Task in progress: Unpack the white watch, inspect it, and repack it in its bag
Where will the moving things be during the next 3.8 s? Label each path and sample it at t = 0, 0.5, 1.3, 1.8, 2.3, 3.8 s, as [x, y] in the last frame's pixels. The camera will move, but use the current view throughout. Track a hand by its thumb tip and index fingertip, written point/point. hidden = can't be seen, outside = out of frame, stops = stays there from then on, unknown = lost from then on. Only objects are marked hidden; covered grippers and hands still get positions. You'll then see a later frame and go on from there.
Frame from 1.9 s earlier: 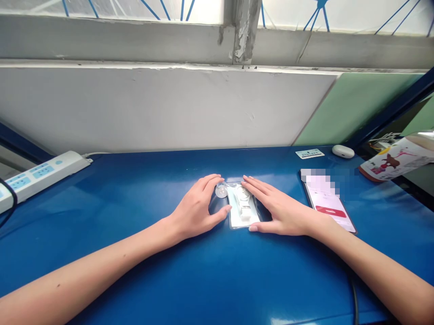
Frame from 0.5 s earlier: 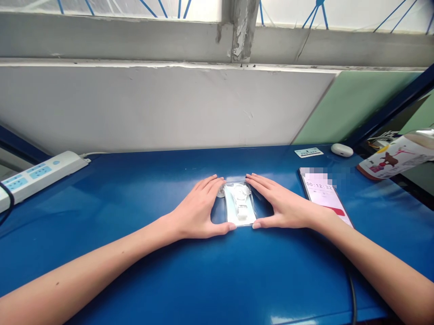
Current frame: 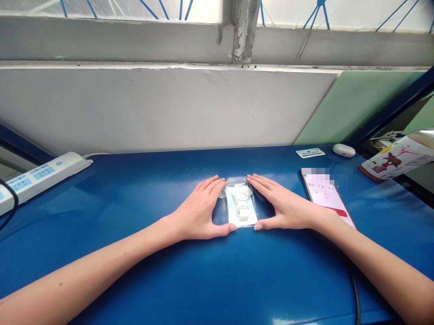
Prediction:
clear plastic bag with white label: [241, 205] [240, 206] [238, 200] [237, 200] [237, 201] [237, 193]
white wristwatch: [242, 202] [242, 203] [243, 199] [242, 200] [241, 202] [239, 193]
left hand: [234, 229]/[229, 184] [230, 226]/[229, 184] [225, 202]/[230, 187] [225, 220]/[227, 186] [227, 220]/[227, 187] [225, 209]/[227, 190]

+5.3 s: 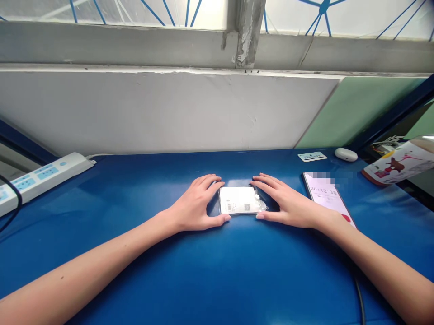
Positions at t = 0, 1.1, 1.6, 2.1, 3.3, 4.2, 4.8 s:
right hand: [258, 218]/[249, 184] [258, 219]/[252, 182] [255, 222]/[250, 186] [247, 213]/[245, 188] [264, 197]/[248, 193] [258, 201]/[254, 196] [255, 206]/[249, 201]

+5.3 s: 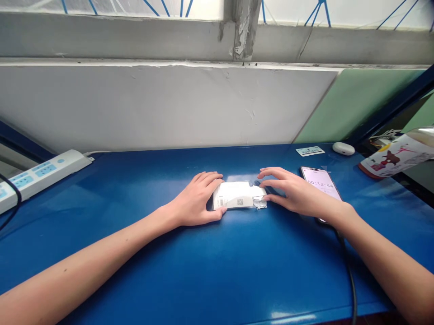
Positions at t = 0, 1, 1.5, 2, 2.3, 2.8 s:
white wristwatch: [257, 193] [257, 191] [265, 175] [282, 154] [254, 175] [236, 152]
left hand: [224, 210]/[226, 184] [222, 207]/[227, 184] [222, 207]/[225, 187] [222, 198]/[221, 166] [234, 198]/[239, 172] [243, 182]/[251, 193]
right hand: [266, 197]/[260, 192] [260, 198]/[249, 189] [277, 179]/[267, 171] [292, 161]/[283, 149] [259, 179]/[253, 172] [229, 133]/[221, 154]

